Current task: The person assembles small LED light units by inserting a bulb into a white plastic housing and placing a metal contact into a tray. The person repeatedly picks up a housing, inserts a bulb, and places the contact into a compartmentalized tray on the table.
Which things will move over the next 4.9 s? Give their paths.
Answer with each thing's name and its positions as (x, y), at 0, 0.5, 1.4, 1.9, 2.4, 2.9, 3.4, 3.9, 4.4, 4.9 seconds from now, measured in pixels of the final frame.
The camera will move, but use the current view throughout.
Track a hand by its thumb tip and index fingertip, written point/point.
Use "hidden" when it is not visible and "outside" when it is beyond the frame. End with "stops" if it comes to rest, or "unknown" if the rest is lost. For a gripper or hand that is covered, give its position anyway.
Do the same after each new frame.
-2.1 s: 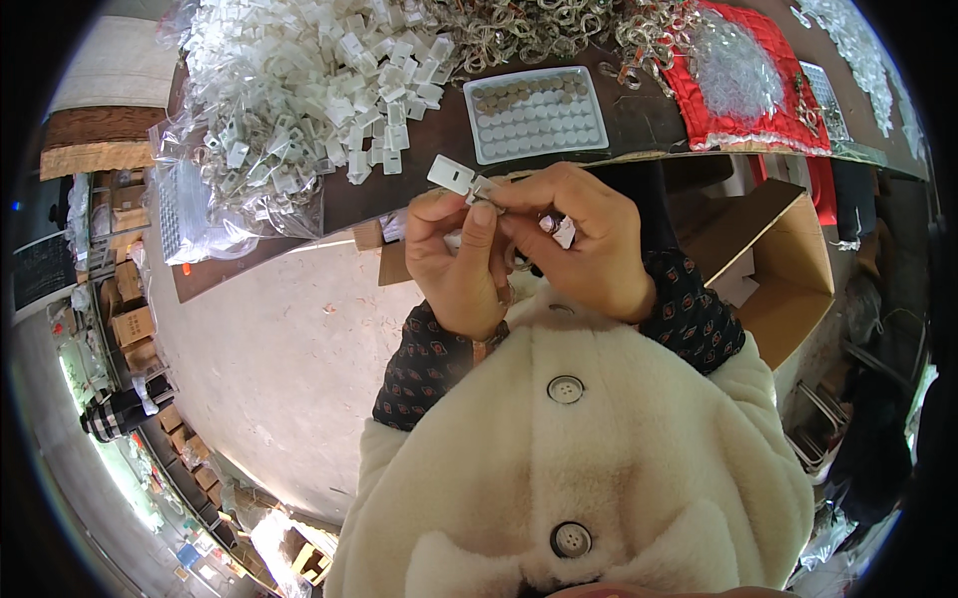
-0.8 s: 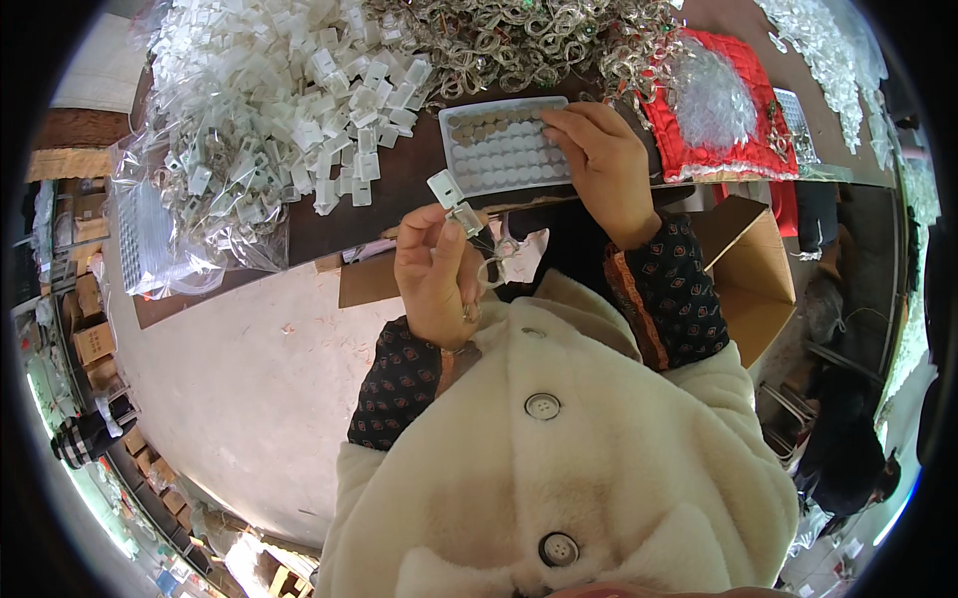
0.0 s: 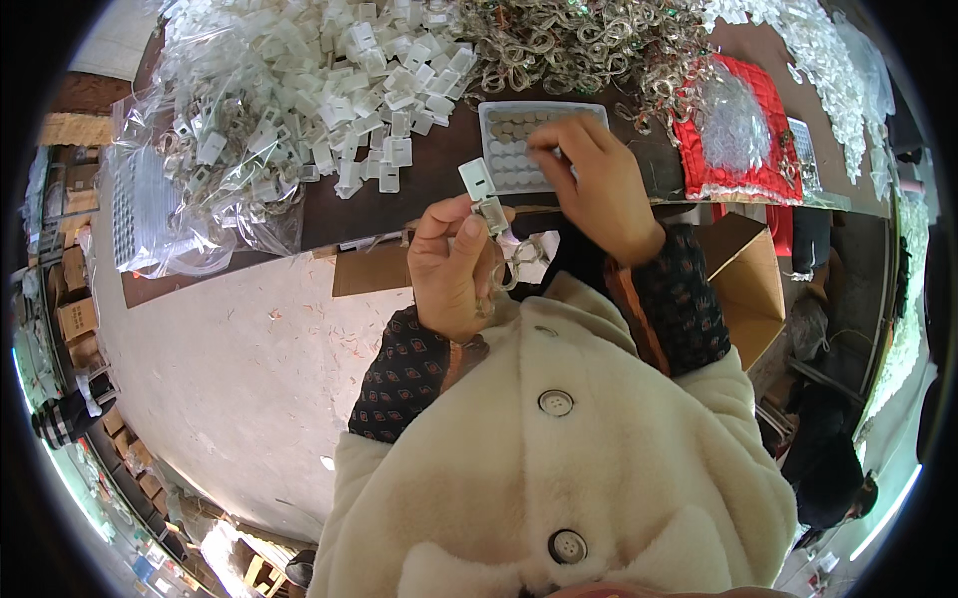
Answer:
white hinged plastic housing: (484, 194) (497, 197) (470, 194) (478, 205) (508, 256) (494, 247) (528, 239) (526, 239) (539, 240) (545, 252)
coiled LED light string: (509, 263) (527, 280) (506, 265) (503, 297) (516, 321) (497, 301) (538, 293) (538, 291) (548, 296) (529, 316)
left hand: (472, 222)/(474, 202) (483, 234)/(489, 215) (450, 220)/(464, 207) (457, 230)/(476, 225) (457, 244)/(505, 232) (456, 246)/(497, 228) (503, 248)/(523, 234) (497, 233)/(520, 226) (516, 240)/(538, 232) (512, 241)/(527, 228)
right hand: (541, 157)/(535, 143) (538, 239)/(519, 217) (504, 199)/(499, 191) (516, 251)/(508, 216) (534, 276)/(528, 262) (536, 283)/(533, 258) (707, 166)/(711, 154) (718, 148)/(725, 134) (725, 148)/(725, 135) (574, 250)/(554, 222)

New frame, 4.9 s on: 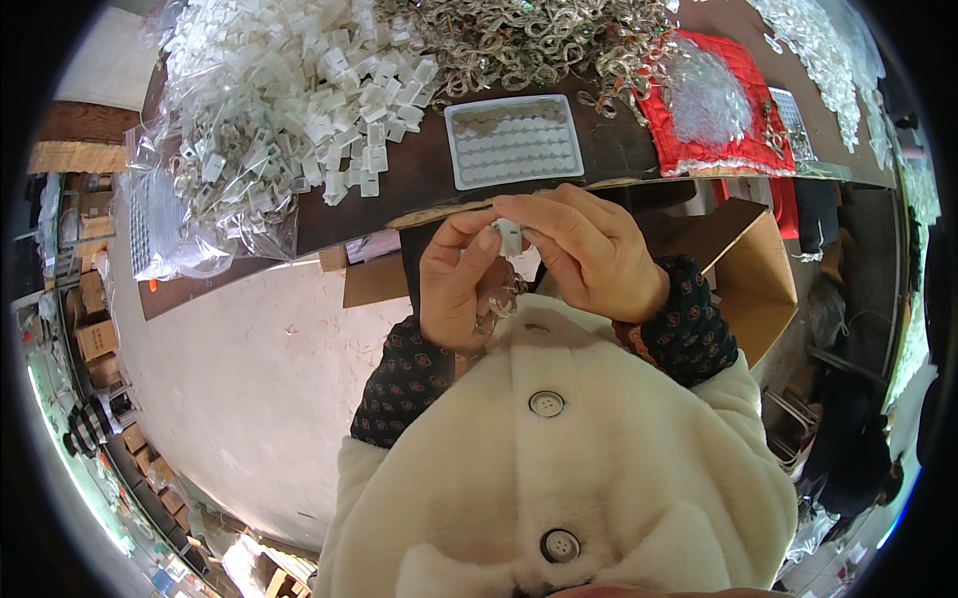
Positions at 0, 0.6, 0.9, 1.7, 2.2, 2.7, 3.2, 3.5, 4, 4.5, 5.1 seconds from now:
white hinged plastic housing: (507, 236) (505, 254) (496, 245) (492, 253) (477, 240) (448, 238) (446, 247) (445, 252) (443, 261) (430, 262) (423, 267)
coiled LED light string: (501, 300) (500, 309) (495, 297) (495, 295) (487, 298) (475, 286) hidden hidden hidden hidden hidden
white hinged plastic housing: hidden hidden hidden hidden hidden hidden hidden (418, 174) (483, 236) (448, 229) (436, 228)
coiled LED light string: hidden hidden hidden (658, 39) (686, 40) (504, 238) (495, 224) (513, 218) (500, 250) (501, 268) (503, 278)
left hand: (478, 229)/(495, 217) (491, 249)/(492, 236) (470, 228)/(508, 215) (483, 223)/(497, 233) (496, 230)/(501, 236) (481, 229)/(482, 213) (394, 166)/(364, 156) (414, 202)/(401, 177) (491, 257)/(472, 216) (468, 252)/(446, 217) (460, 258)/(434, 238)
right hand: (534, 230)/(504, 203) (530, 250)/(527, 242) (600, 138)/(589, 119) (662, 44)/(659, 25) (678, 34)/outside (524, 229)/(497, 207) (515, 220)/(509, 204) (519, 210)/(510, 192) (503, 227)/(496, 208) (496, 244)/(484, 224) (491, 268)/(477, 243)

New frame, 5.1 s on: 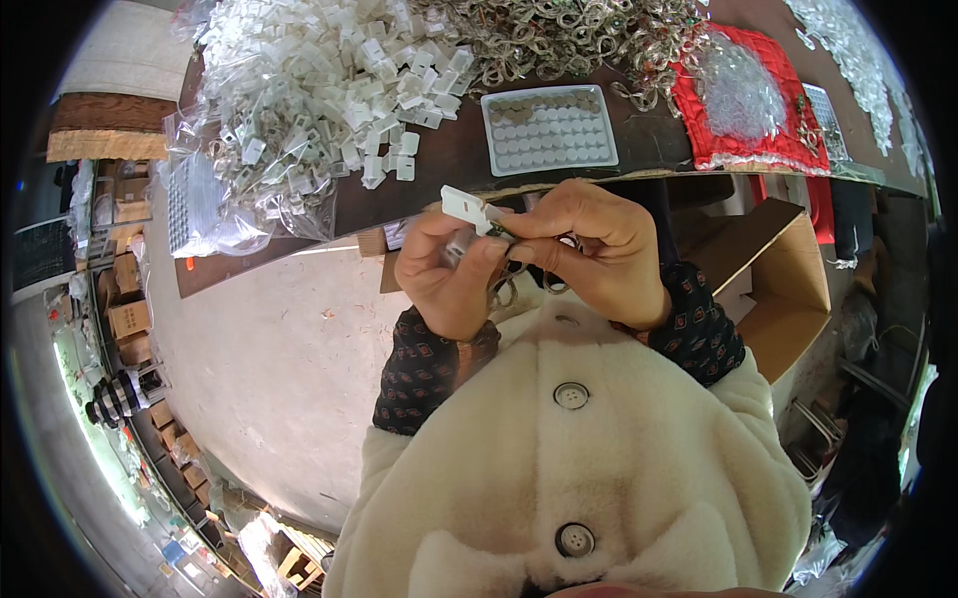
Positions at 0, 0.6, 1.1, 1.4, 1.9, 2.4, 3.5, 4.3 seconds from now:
white hinged plastic housing: (470, 211) (480, 203) (471, 191) (476, 180) (461, 174) (471, 173) (466, 173) (470, 179)
coiled LED light string: (534, 262) (523, 257) (517, 262) (520, 232) (503, 228) (505, 240) (500, 229) (481, 273)
left hand: (493, 242)/(468, 221) (493, 227)/(466, 217) (472, 221)/(467, 207) (471, 204)/(473, 189) (453, 200)/(460, 183) (463, 204)/(470, 183) (455, 192)/(461, 177) (462, 208)/(475, 187)
right hand: (523, 251)/(509, 225) (529, 233)/(520, 203) (509, 236)/(502, 209) (534, 172)/(521, 152) (536, 128)/(534, 119) (507, 206)/(481, 187) (516, 122)/(500, 110) (495, 221)/(483, 179)

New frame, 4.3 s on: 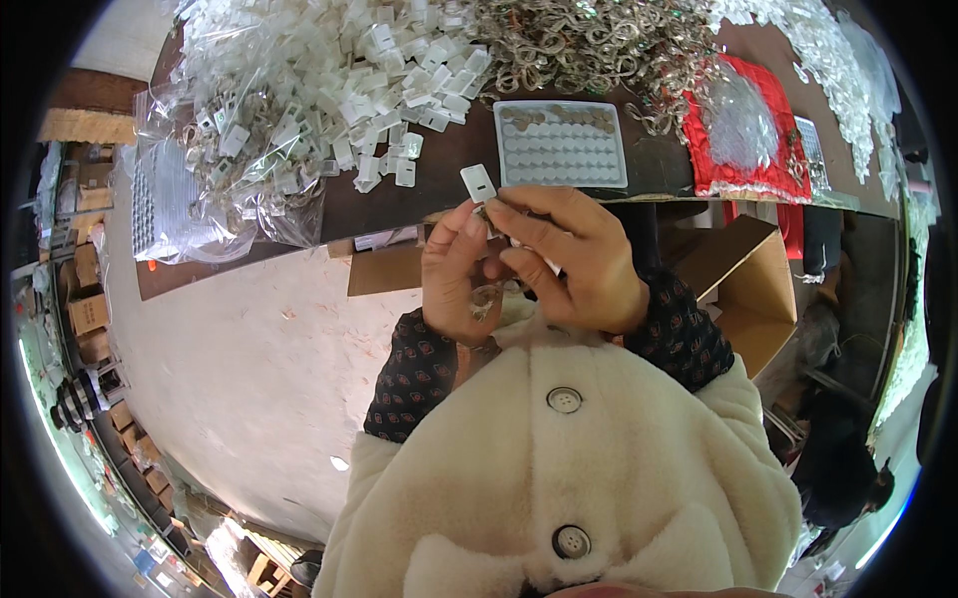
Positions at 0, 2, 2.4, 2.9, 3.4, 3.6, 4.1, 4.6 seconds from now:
white hinged plastic housing: (481, 191) (541, 230) (547, 234) (555, 250) (540, 255) (537, 261) (517, 241) (519, 244)
coiled LED light string: (488, 292) (555, 283) (559, 286) (556, 302) (533, 311) (531, 311) (516, 298) (521, 297)
left hand: (472, 222)/(484, 200) (515, 231)/(534, 214) (525, 242)/(548, 221) (535, 248)/(535, 226) (521, 256)/(521, 237) (523, 257)/(523, 243) (496, 229)/(525, 214) (503, 228)/(527, 220)
right hand: (511, 241)/(506, 196) (750, 159)/(753, 157) (746, 146)/(746, 136) (582, 258)/(566, 227) (564, 256)/(568, 246) (561, 263)/(569, 249) (658, 107)/(672, 101) (714, 70)/(708, 63)

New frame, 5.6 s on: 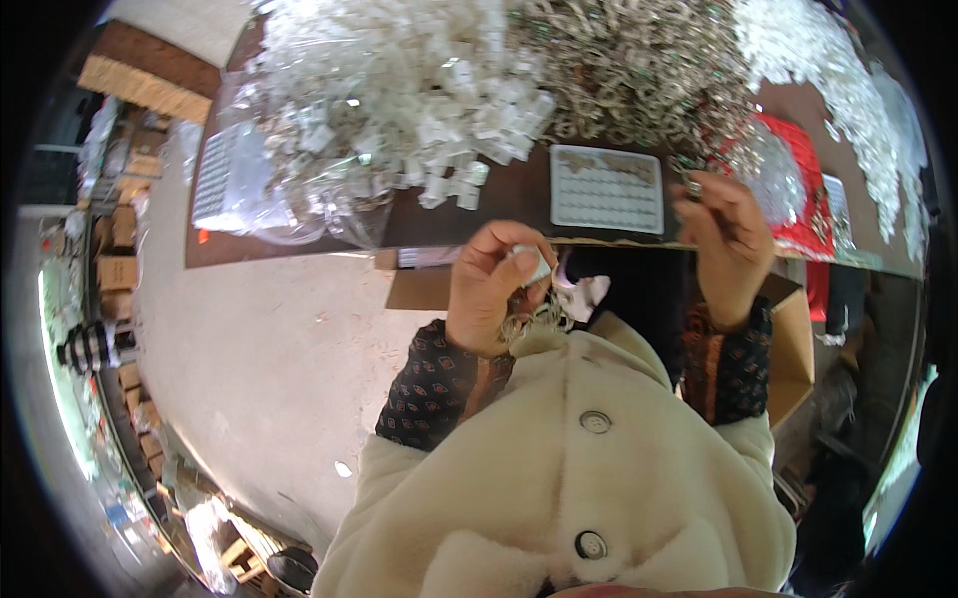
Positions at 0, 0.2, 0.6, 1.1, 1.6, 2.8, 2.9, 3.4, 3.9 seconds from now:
white hinged plastic housing: (533, 265) (281, 161) hidden hidden hidden hidden hidden hidden hidden
white hinged plastic housing: hidden hidden hidden (502, 188) (576, 262) (547, 262) (543, 261) (533, 248) (529, 248)
coiled LED light string: (690, 182) (701, 186) (685, 183) (650, 215) (603, 277) (580, 288) (581, 292) (566, 279) (562, 279)
left hand: (524, 247)/(525, 236) (307, 142)/(305, 132) (433, 163)/(406, 140) (501, 203)/(501, 184) (573, 275)/(570, 235) (560, 285)/(553, 259) (557, 286)/(547, 261) (551, 279)/(524, 268) (545, 279)/(515, 262)
right hand: (683, 204)/(693, 177) (691, 203)/(707, 185) (677, 202)/(685, 183) (650, 221)/(644, 202) (602, 265)/(602, 243) (590, 274)/(585, 266) (581, 281)/(575, 267) (570, 282)/(567, 262) (575, 280)/(580, 264)

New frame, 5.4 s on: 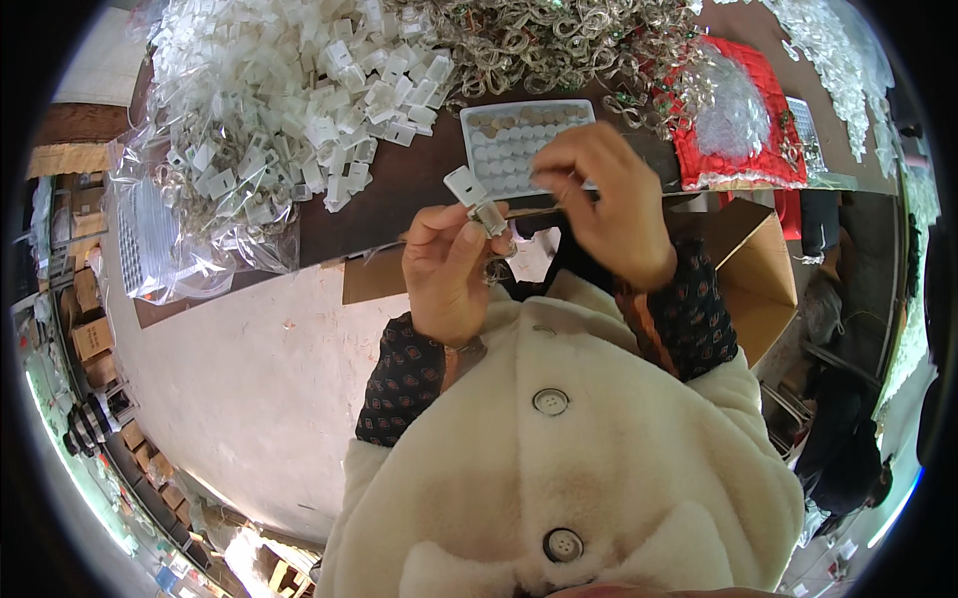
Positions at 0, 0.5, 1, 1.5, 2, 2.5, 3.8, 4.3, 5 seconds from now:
white hinged plastic housing: (476, 200) (482, 198) (453, 195) (448, 198) (451, 206) (496, 244) (494, 250) (516, 243) (524, 237)
coiled LED light string: (497, 262) (490, 276) (462, 265) (462, 270) (463, 291) (485, 303) (507, 309) (519, 300) (529, 290)
left hand: (465, 230)/(463, 212) (478, 239)/(472, 217) (439, 220)/(443, 203) (437, 223)/(441, 208) (442, 239)/(441, 221) (453, 249)/(480, 232) (465, 245)/(507, 229) (488, 244)/(510, 239) (499, 235)/(515, 232)
right hand: (550, 175)/(544, 161) (518, 237)/(495, 217) (509, 142)/(491, 123) (494, 165)/(482, 152) (484, 254)/(474, 229) (505, 254)/(500, 236) (524, 266)/(509, 257) (666, 177)/(671, 160) (715, 133)/(713, 122)

